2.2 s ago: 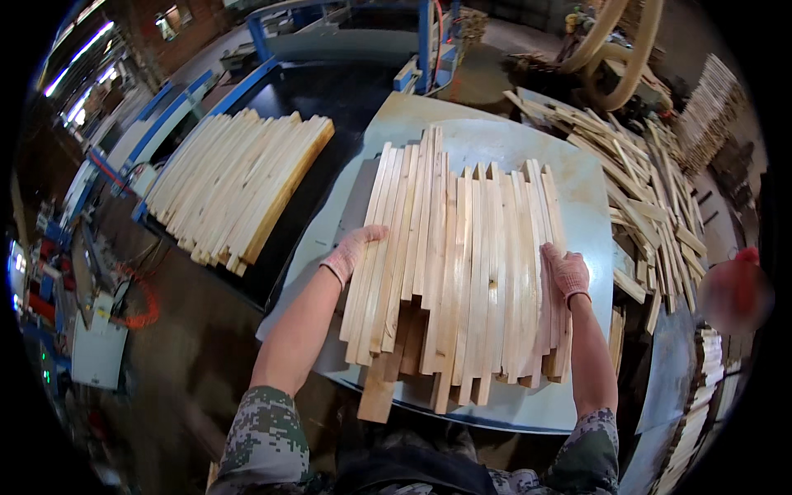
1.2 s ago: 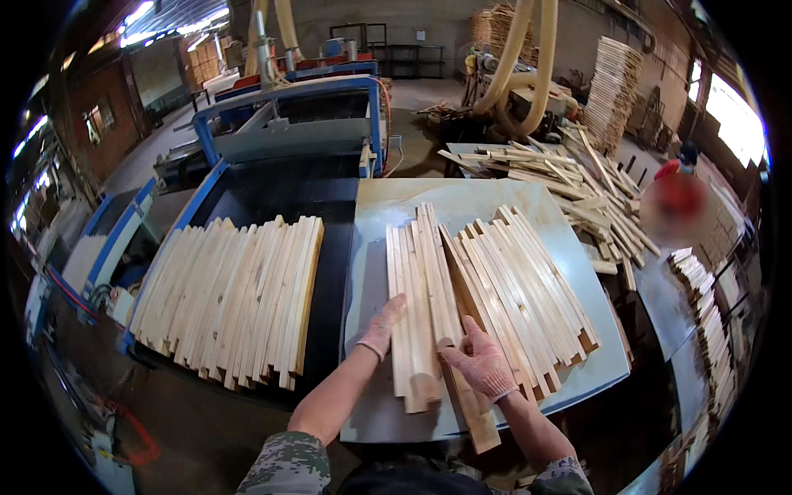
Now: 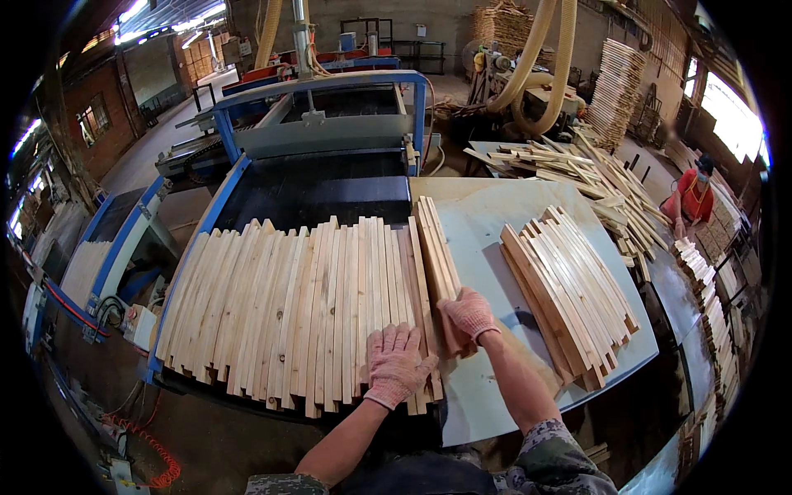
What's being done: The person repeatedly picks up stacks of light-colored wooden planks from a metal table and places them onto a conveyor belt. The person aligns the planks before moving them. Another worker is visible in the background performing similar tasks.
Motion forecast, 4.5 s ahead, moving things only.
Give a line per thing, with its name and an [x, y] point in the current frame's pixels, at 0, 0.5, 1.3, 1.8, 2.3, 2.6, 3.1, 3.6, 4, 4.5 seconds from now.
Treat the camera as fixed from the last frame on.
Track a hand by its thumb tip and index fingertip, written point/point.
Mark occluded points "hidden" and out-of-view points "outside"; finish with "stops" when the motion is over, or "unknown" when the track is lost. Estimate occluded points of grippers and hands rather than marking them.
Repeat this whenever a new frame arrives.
batch of pale wooden strips: [402, 309] [404, 308] [407, 178] stops
small bundle of wooden strips: [439, 272] [490, 274] [467, 277] [460, 273] [468, 287] [464, 286] [470, 297] [471, 291] [478, 290] [476, 295]
long brownish wooden plank: [530, 359] [530, 359] [530, 359] [530, 359] [530, 359] [530, 359] [531, 337] [545, 320] [545, 320] [535, 319]
left hand: [434, 357]/[413, 327] [433, 360]/[413, 326] [296, 346]/[271, 319] [156, 321]/[139, 307] [152, 323]/[136, 307] [195, 325]/[204, 320] [430, 363]/[421, 333] [483, 322]/[446, 288] [496, 323]/[474, 284] [545, 351]/[543, 347]
right hand: [440, 303]/[460, 301] [494, 303]/[509, 306] [434, 314]/[441, 293] [472, 305]/[473, 281] [481, 308]/[489, 290] [478, 327]/[494, 306] [549, 414]/[572, 394] [490, 361]/[486, 355] [556, 319]/[576, 291] [554, 326]/[562, 295]

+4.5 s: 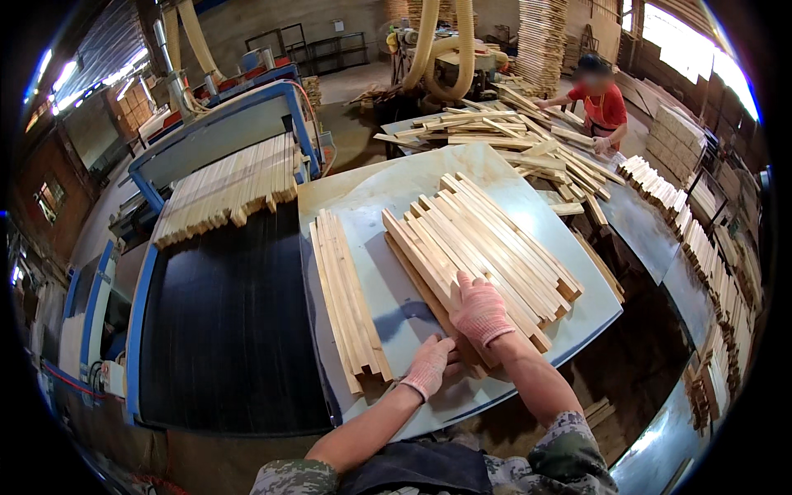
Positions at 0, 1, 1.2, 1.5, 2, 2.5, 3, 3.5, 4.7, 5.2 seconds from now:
small bundle of wooden strips: [346, 299] [346, 299] [346, 299] [346, 299] [370, 289] [369, 287] [308, 302] [179, 341] hidden hidden
stack of pale wooden planks: [483, 262] [483, 262] [483, 262] [483, 262] [483, 262] [487, 256] [365, 293] [206, 343] [188, 306] hidden
long brownish wooden plank: [433, 307] [414, 299] [404, 292] [409, 298] [431, 333] [431, 323] hidden hidden hidden hidden
left hand: [452, 341]/[452, 336] [438, 320]/[424, 318] [438, 327]/[414, 308] [413, 327]/[402, 312] [373, 320]/[349, 298] [382, 324]/[352, 304] [310, 334]/[280, 319] [187, 351]/[168, 345] [275, 341]/[281, 328] [526, 448]/[527, 443]
right hand: [458, 311]/[463, 275] [449, 311]/[464, 267] [430, 316]/[442, 276] [423, 322]/[442, 280] [404, 310]/[417, 281] [525, 234]/[534, 247] [449, 268]/[464, 278] [267, 338]/[278, 340] [410, 457]/[388, 448] [524, 492]/[518, 494]

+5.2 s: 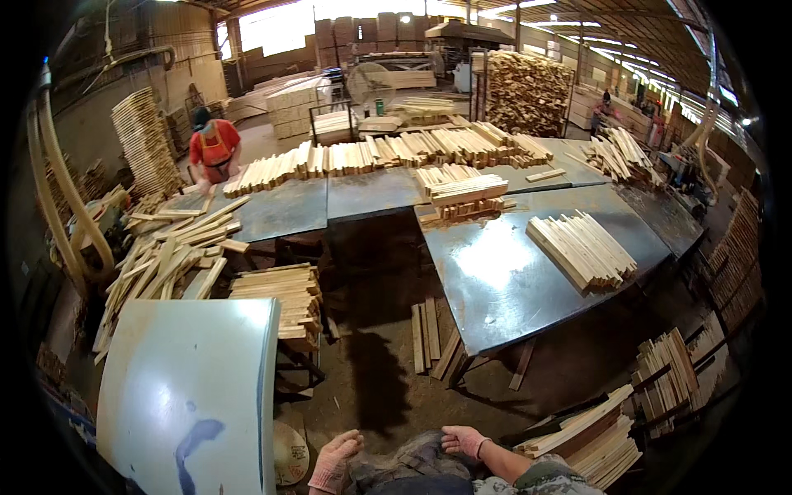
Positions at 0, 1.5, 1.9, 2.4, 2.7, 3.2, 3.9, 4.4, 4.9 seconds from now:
wide flat wooden plank: hidden hidden [375, 144] [375, 144] [375, 144] [375, 144] [367, 148] [353, 160] [353, 160]
left hand: [350, 440]/[353, 434] [366, 238]/[367, 244] [365, 216]/[368, 223] [335, 181]/[333, 184] [333, 177]/[330, 183] [334, 174]/[328, 180] [327, 180]/[323, 186] [328, 176]/[324, 183] [330, 174]/[326, 180]
right hand: [445, 428]/[445, 433] [409, 246]/[414, 255] [401, 230]/[401, 234] [383, 196]/[387, 203] [385, 186]/[390, 193] [380, 166]/[388, 165] [366, 165]/[372, 161] [382, 174]/[392, 174] [383, 174]/[389, 175]

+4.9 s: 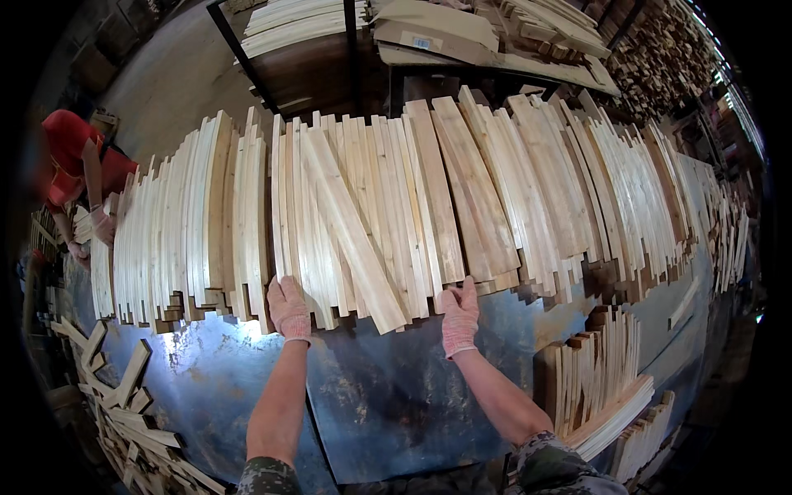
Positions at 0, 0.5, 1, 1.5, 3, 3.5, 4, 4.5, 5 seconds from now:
wide stack of pale wooden strips: [361, 217] [355, 218] [361, 219] [358, 218] [389, 398] [392, 397] [404, 410] [405, 455] outside
wide flat wooden plank: [353, 231] [353, 231] [353, 231] [353, 231] [385, 406] [385, 404] [395, 411] [408, 450] outside
few narrow wooden strips: [436, 192] [434, 192] [441, 188] [429, 179] [467, 349] [471, 371] [481, 379] [485, 410] outside
left hand: [284, 278]/[276, 276] [286, 278]/[279, 278] [289, 279]/[280, 277] [283, 279]/[274, 278] [334, 445]/[328, 441] [325, 412]/[298, 396] [343, 429]/[330, 411] [357, 478]/[349, 458] outside
right hand: [448, 291]/[462, 279] [445, 281]/[473, 265] [453, 258]/[465, 252] [443, 261]/[450, 260] [471, 423]/[480, 408] [483, 390]/[500, 363] [479, 393]/[486, 369] [480, 424]/[474, 402] outside

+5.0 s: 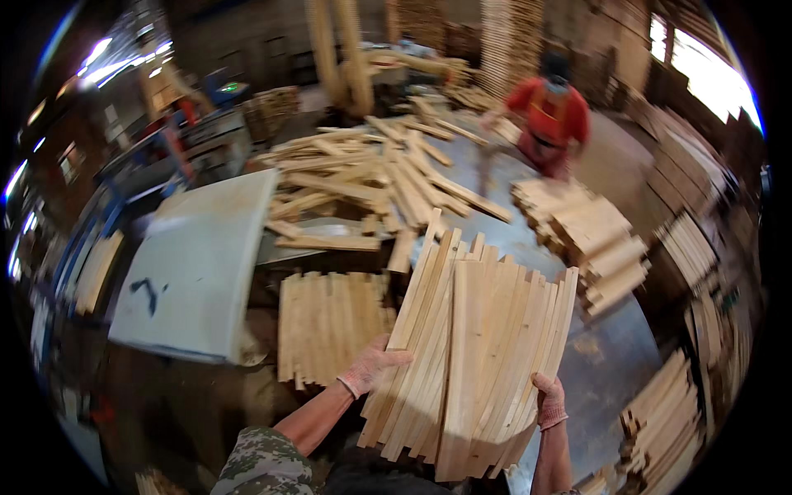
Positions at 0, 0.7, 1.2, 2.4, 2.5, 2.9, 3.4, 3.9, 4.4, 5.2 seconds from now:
wide stack of pale wooden strips: [470, 356] [223, 345] [210, 312] [136, 283] [130, 284] [127, 284] stops
wide flat wooden plank: [462, 369] [223, 354] [205, 318] [128, 289] [122, 289] [112, 286] [115, 275] [139, 288] stops
few narrow wooden strips: [547, 365] [245, 310] [229, 286] [139, 274] [133, 276] [134, 277] [132, 276] [141, 285] stops
left hand: [409, 356]/[410, 343] [175, 355]/[184, 356] [165, 312]/[171, 315] [113, 280]/[111, 278] [110, 280]/[107, 279] [111, 288]/[106, 285] [110, 273]/[115, 269] [122, 296]/[131, 297] [74, 293]/[65, 291] [73, 297]/[79, 297]
right hand: [537, 380]/[534, 363] [257, 319]/[261, 320] [234, 284]/[240, 280] [141, 268]/[151, 265] [133, 268]/[142, 267] [127, 273]/[138, 273] [125, 275]/[132, 274] [134, 286]/[149, 289] [137, 289]/[145, 278] [126, 284]/[135, 282]

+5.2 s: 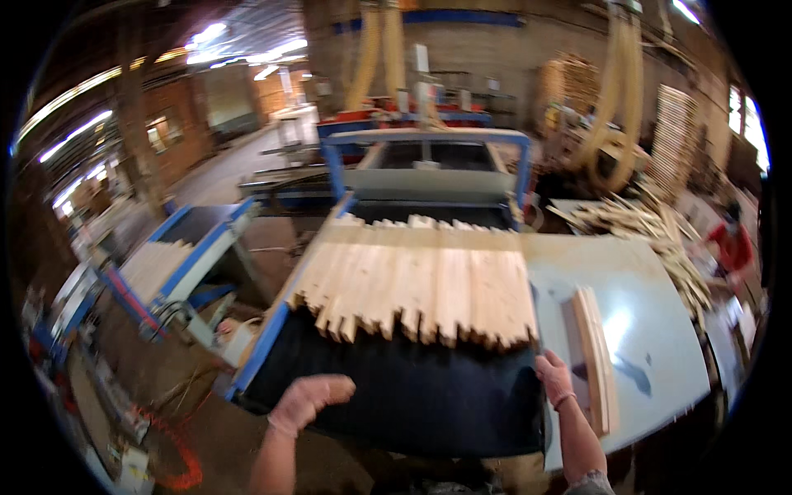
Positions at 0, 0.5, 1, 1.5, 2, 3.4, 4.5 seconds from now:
left hand: [329, 389]/[342, 385] outside [508, 489]/[496, 490] [577, 479]/[559, 481] [619, 469]/[607, 467] [726, 393]/[722, 396] unknown
right hand: [536, 360]/[536, 353] [540, 475]/[525, 469] outside outside outside unknown

